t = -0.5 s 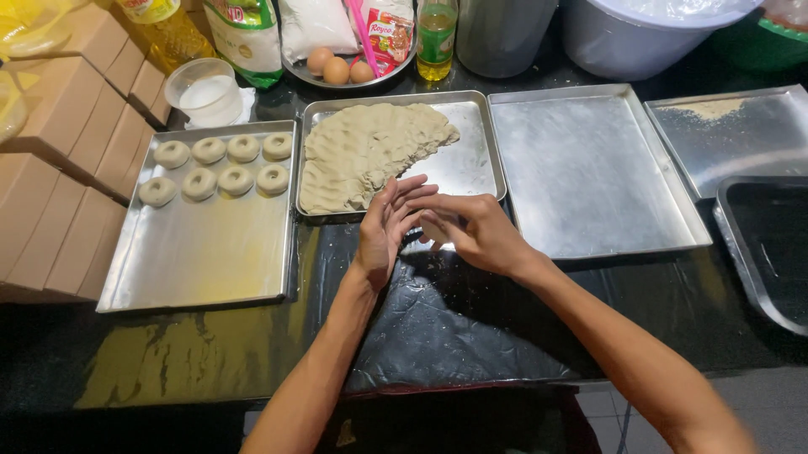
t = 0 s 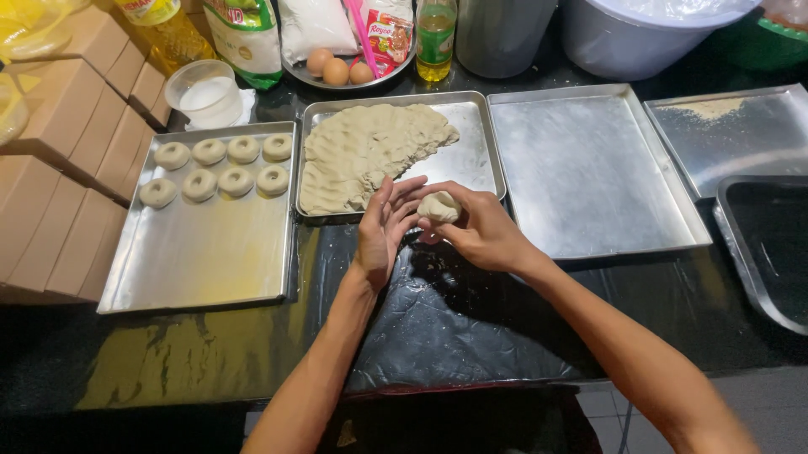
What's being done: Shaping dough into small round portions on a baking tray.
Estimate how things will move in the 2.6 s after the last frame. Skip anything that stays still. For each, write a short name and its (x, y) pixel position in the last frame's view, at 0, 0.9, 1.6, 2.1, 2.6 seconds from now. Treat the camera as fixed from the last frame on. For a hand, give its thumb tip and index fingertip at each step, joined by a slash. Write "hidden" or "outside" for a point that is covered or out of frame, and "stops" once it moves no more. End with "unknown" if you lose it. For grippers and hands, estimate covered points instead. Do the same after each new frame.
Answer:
small beige dough ball: (438, 208) (438, 216) (434, 211) (425, 208) (416, 206)
left hand: (382, 181)/(424, 180) (422, 194)/(438, 233) (415, 197)/(442, 224) (421, 200)/(446, 218) (421, 194)/(442, 211)
right hand: (429, 226)/(416, 198) (427, 234)/(407, 195) (420, 232)/(421, 175) (425, 227)/(404, 200) (419, 235)/(418, 171)

